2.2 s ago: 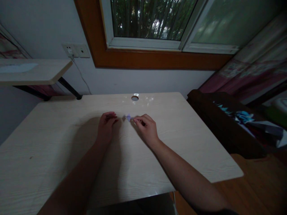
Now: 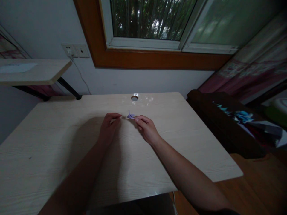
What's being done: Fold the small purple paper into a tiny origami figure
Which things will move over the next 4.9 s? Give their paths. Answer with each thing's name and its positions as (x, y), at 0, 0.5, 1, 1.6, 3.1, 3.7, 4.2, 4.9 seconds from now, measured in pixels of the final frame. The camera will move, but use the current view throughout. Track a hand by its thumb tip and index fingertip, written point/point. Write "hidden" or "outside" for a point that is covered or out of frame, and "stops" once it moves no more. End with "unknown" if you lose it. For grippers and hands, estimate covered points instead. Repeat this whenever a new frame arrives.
small purple origami paper: (130, 116) (129, 118) (129, 120) (129, 122) (129, 124) (129, 124) (129, 123) (130, 122)
left hand: (120, 119)/(120, 117) (119, 119)/(122, 118) (118, 120)/(118, 116) (127, 125)/(127, 121) (128, 126)/(128, 124) (128, 126)/(128, 123) (128, 125)/(127, 121) (127, 124)/(126, 119)

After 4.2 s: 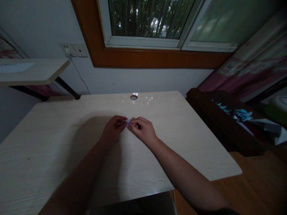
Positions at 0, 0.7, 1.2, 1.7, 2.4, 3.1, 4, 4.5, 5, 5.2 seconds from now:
small purple origami paper: (128, 122) (129, 121) (133, 117) (129, 121) (128, 123) (127, 123) (126, 120) (127, 118) stops
left hand: (127, 124)/(126, 120) (126, 123)/(125, 119) (125, 122)/(124, 119) (126, 123)/(125, 122) (125, 124)/(125, 124) (126, 125)/(124, 124) (123, 122)/(122, 122) (121, 120)/(120, 119) (113, 116)/(112, 115) (113, 116)/(112, 115)
right hand: (131, 125)/(130, 125) (133, 123)/(132, 122) (135, 119)/(135, 119) (132, 122)/(132, 122) (131, 124)/(130, 124) (131, 124)/(130, 125) (133, 123)/(131, 122) (134, 121)/(132, 121) stops

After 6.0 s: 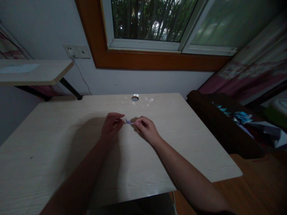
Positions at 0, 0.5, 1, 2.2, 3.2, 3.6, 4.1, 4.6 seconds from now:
left hand: (123, 123)/(124, 117) (126, 123)/(128, 121) (127, 124)/(127, 124) (128, 125)/(128, 125) stops

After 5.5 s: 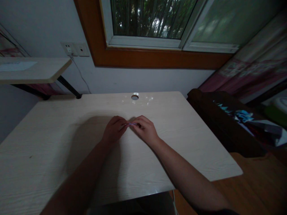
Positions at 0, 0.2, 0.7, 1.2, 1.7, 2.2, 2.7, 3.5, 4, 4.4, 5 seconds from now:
left hand: (128, 125)/(128, 124) (127, 124)/(128, 124) (127, 124)/(128, 123) (128, 124)/(128, 124) (128, 124)/(127, 125) (128, 124)/(127, 125) (128, 124)/(127, 125) (125, 122)/(123, 124) (126, 123)/(124, 125) (125, 122)/(124, 126) (122, 119)/(123, 120)

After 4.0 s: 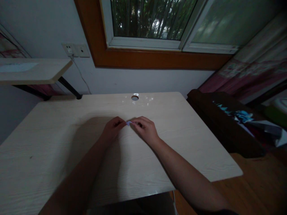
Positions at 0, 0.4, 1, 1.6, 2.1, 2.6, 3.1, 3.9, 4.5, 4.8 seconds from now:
left hand: (126, 123)/(124, 126) (125, 123)/(124, 126) (122, 119)/(123, 121) (128, 123)/(128, 122) (127, 124)/(129, 121) (128, 124)/(129, 123) (129, 125)/(128, 124) (127, 124)/(128, 121) stops

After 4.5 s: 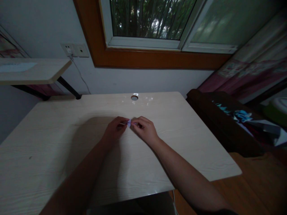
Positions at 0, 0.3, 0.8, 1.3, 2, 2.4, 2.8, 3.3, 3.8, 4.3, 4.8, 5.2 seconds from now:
small purple origami paper: (129, 123) (129, 124) (128, 124) (128, 124) (128, 124) (128, 124) (128, 123) (127, 122) (128, 120) (134, 116) (132, 116) (129, 118)
left hand: (126, 126)/(129, 122) (126, 124)/(128, 121) (128, 127)/(129, 121) (130, 131)/(130, 119) (130, 130)/(129, 119) (129, 129)/(129, 119) (128, 126)/(128, 121) (127, 123)/(126, 122) (119, 118)/(120, 115) (110, 115)/(111, 115) (110, 115)/(112, 116) (111, 116)/(112, 115)
right hand: (133, 124)/(131, 125) (133, 125)/(131, 125) (133, 125)/(131, 125) (133, 125)/(131, 125) (132, 125)/(131, 125) (133, 125)/(131, 125) (133, 124)/(131, 125) (134, 123)/(132, 123) (135, 122)/(134, 123) (139, 119)/(138, 120) (139, 119)/(138, 119) (136, 123)/(135, 123)

